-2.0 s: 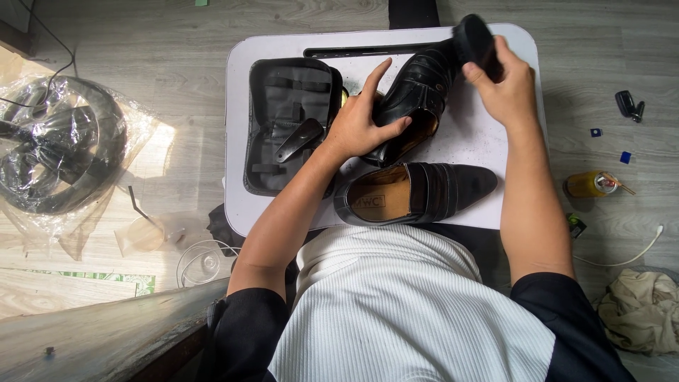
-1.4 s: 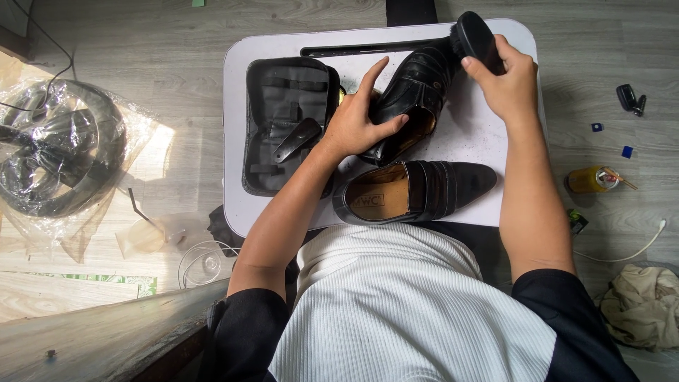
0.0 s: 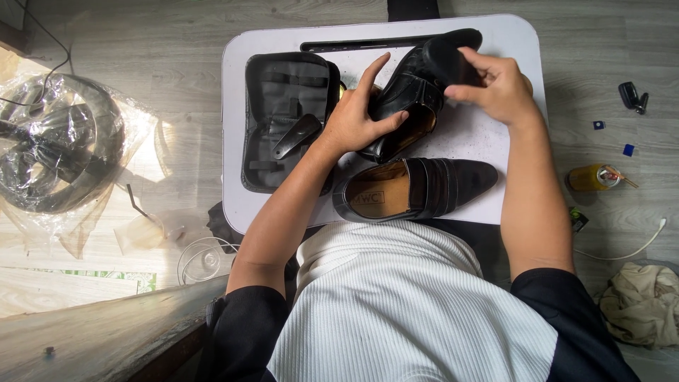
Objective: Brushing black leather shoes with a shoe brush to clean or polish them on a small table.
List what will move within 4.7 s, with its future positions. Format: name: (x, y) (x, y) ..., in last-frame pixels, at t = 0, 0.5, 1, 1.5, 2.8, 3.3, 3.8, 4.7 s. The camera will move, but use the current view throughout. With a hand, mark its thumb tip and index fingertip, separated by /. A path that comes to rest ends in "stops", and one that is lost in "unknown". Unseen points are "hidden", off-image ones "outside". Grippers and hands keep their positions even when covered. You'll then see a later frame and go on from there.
black oval shoe brush: (449, 64) (479, 39) (452, 54) (468, 45) (448, 65) (476, 39) (450, 60) (457, 52)
right hand: (453, 83)/(469, 43) (460, 65)/(473, 35) (454, 77)/(472, 43) (458, 73)/(474, 43) (455, 87)/(464, 47) (458, 68)/(477, 48) (454, 82)/(472, 42) (456, 85)/(476, 41)

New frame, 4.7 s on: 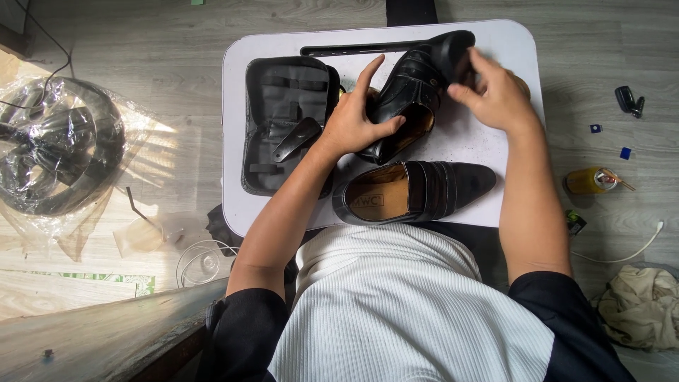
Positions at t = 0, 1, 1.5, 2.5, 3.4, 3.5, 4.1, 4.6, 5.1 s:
black leather loafer: (410, 94) (409, 97) (410, 95) (410, 96) (409, 96) (410, 94) (406, 80) (395, 85) (395, 80)
black oval shoe brush: (455, 57) (456, 51) (445, 64) (459, 52) (458, 59) (470, 44) (443, 74) (431, 72) (459, 49)
left hand: (405, 119)/(382, 56) (401, 119)/(384, 57) (402, 119)/(386, 57) (402, 119)/(387, 59) (401, 119)/(387, 60) (401, 117)/(386, 58) (378, 89)/(362, 54) (369, 86)/(388, 97) (365, 85)/(389, 91)
right hand: (454, 89)/(473, 46) (455, 70)/(460, 46) (452, 80)/(455, 46) (461, 71)/(464, 40) (457, 82)/(468, 43) (458, 73)/(483, 38) (441, 102)/(445, 70) (436, 105)/(445, 52) (439, 84)/(463, 34)

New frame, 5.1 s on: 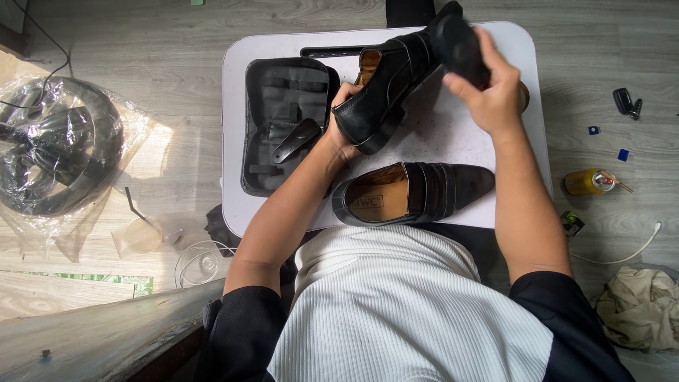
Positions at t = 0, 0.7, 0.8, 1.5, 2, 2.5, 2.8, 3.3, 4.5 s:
black leather loafer: (395, 81) (407, 94) (408, 101) (417, 109) stops
black oval shoe brush: (459, 50) (471, 48) (459, 61) (451, 71) (463, 62) (452, 67) (452, 66) (457, 66) (465, 62)
left hand: (365, 85)/(389, 91) (377, 99)/(393, 68) (384, 104)/(398, 72) (396, 114)/(408, 79) stops
right hand: (439, 85)/(463, 35) (457, 69)/(462, 43) (454, 74)/(461, 49) (457, 83)/(459, 57) (454, 83)/(464, 56) (456, 79)/(455, 58) (456, 81)/(466, 52) (451, 81)/(465, 51) (457, 78)/(463, 62)

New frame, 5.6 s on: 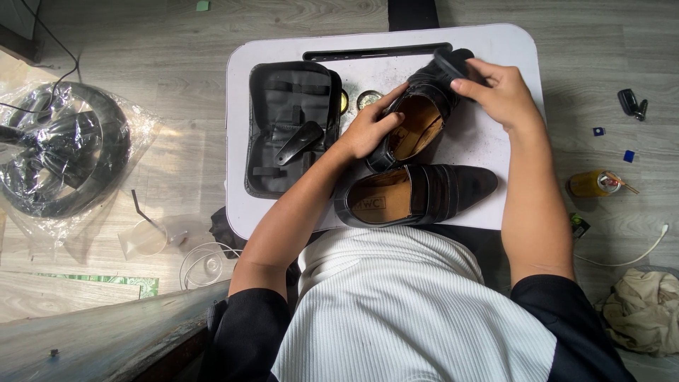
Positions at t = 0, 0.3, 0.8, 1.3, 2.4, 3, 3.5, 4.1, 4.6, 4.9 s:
black oval shoe brush: (455, 69) (457, 69) (454, 74) (476, 60) (463, 69) (450, 75) (458, 73) (455, 74) (464, 72) (456, 76)

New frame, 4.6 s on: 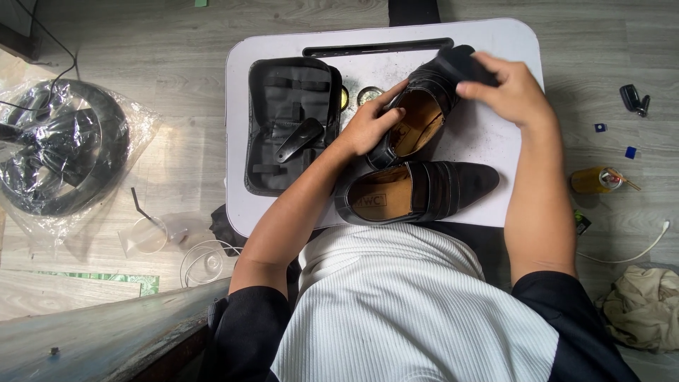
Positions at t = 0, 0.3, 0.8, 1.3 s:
black oval shoe brush: (465, 68) (456, 73) (448, 81) (450, 78)
right hand: (462, 87)/(473, 58) (464, 85)/(466, 61) (466, 95)/(453, 66) (459, 92)/(458, 61)

